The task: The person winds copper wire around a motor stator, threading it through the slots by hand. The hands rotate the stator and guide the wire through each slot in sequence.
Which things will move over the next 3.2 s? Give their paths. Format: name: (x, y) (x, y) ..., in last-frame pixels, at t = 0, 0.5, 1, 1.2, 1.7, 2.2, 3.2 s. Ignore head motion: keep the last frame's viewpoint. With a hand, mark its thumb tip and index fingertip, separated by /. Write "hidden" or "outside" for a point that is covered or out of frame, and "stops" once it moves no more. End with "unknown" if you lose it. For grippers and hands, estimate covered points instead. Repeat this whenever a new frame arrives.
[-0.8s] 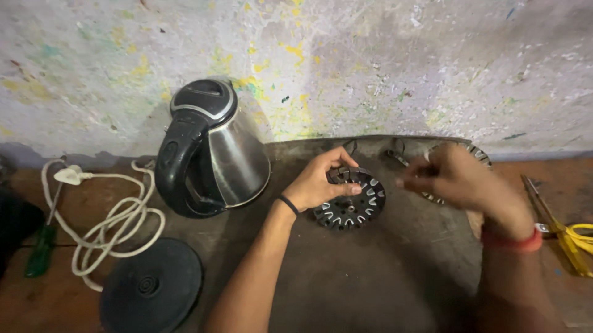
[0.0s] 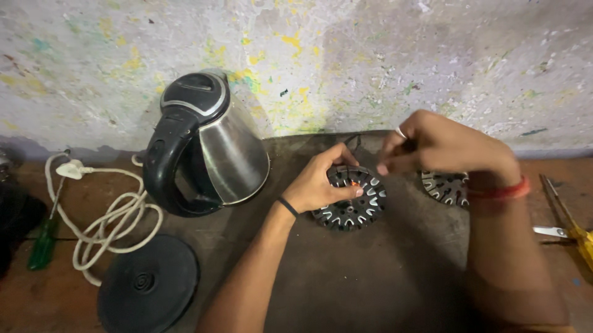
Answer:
thin copper wire: hidden (389, 194) (379, 216) (382, 219) (372, 229) (377, 238) (341, 220)
left hand: (360, 193)/(353, 167) (362, 192)/(351, 168) (361, 187)/(355, 170) (351, 160)/(356, 167) (345, 169)/(354, 141) (343, 168)/(355, 165) (344, 171)/(361, 165)
right hand: (386, 165)/(379, 165) (377, 149)/(376, 145) (374, 155)/(371, 147) (362, 158)/(363, 151) (357, 162)/(357, 156) (369, 184)/(361, 173) (344, 308)/(322, 293)

